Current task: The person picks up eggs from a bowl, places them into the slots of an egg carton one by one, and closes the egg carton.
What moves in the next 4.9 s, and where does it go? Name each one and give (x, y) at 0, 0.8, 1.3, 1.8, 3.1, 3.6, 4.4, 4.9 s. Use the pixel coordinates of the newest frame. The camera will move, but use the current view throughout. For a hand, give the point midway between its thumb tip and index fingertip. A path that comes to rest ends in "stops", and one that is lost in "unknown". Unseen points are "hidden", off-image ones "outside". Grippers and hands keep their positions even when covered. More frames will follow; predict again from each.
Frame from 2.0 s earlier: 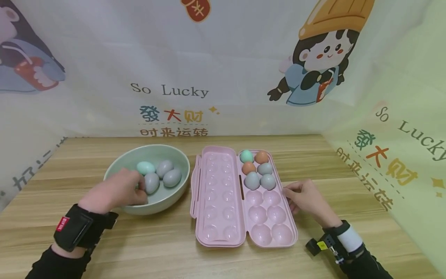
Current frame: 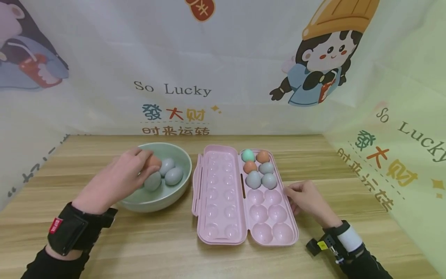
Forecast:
brown egg: (153, 164) (161, 155) (171, 158) (202, 167) (241, 168) (251, 174) (258, 183) (260, 187)
left hand: (156, 166) (163, 154) (174, 158) (201, 166) (237, 171) (245, 177) (254, 183) (253, 185)

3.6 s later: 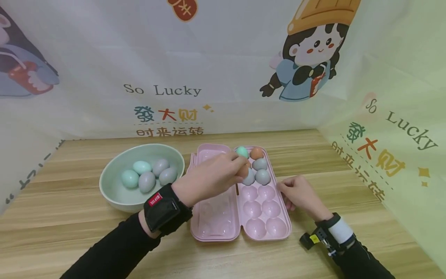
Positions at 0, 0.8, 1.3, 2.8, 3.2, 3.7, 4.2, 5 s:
brown egg: (242, 171) (250, 179) (252, 183) (252, 193) (252, 193) (252, 193) (252, 194) (250, 191)
left hand: (235, 174) (245, 179) (245, 181) (244, 189) (243, 188) (241, 189) (243, 188) (162, 165)

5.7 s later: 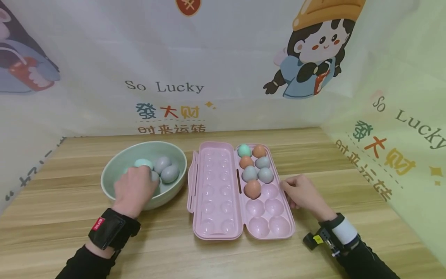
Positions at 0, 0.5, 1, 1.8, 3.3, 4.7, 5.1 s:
gray egg: (154, 178) (154, 178) (155, 178) (156, 178) (157, 172) (167, 164) (173, 165)
left hand: (151, 177) (153, 176) (154, 177) (156, 177) (157, 171) (166, 161) (174, 162)

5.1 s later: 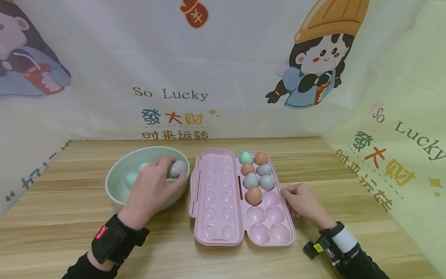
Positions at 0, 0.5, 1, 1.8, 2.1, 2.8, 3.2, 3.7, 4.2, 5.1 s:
gray egg: (177, 169) (186, 172) (191, 174) (201, 176) (221, 175) (256, 180) (271, 184) (276, 190) (273, 192) (271, 196)
left hand: (177, 166) (187, 169) (192, 171) (202, 173) (219, 173) (249, 179) (258, 181) (265, 186) (261, 186) (232, 169)

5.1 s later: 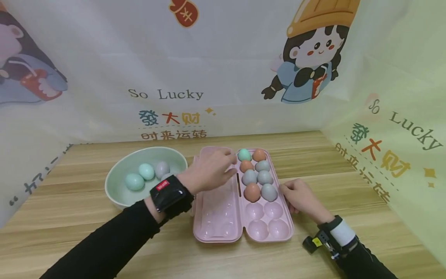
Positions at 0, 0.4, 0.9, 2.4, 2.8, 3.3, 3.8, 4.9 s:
left hand: (229, 166) (181, 160) (168, 176) (170, 182) (170, 181) (171, 180) (171, 179) (170, 176)

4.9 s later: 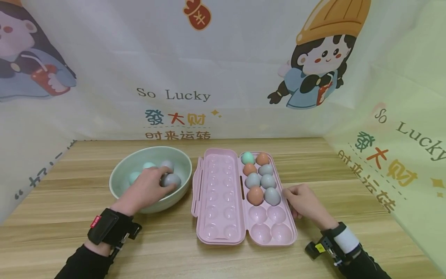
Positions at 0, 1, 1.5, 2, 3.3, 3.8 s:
gray egg: (171, 181) (171, 161) (174, 162) (182, 164) (199, 180) (206, 188)
left hand: (174, 176) (172, 158) (176, 159) (182, 162) (199, 175) (204, 184)

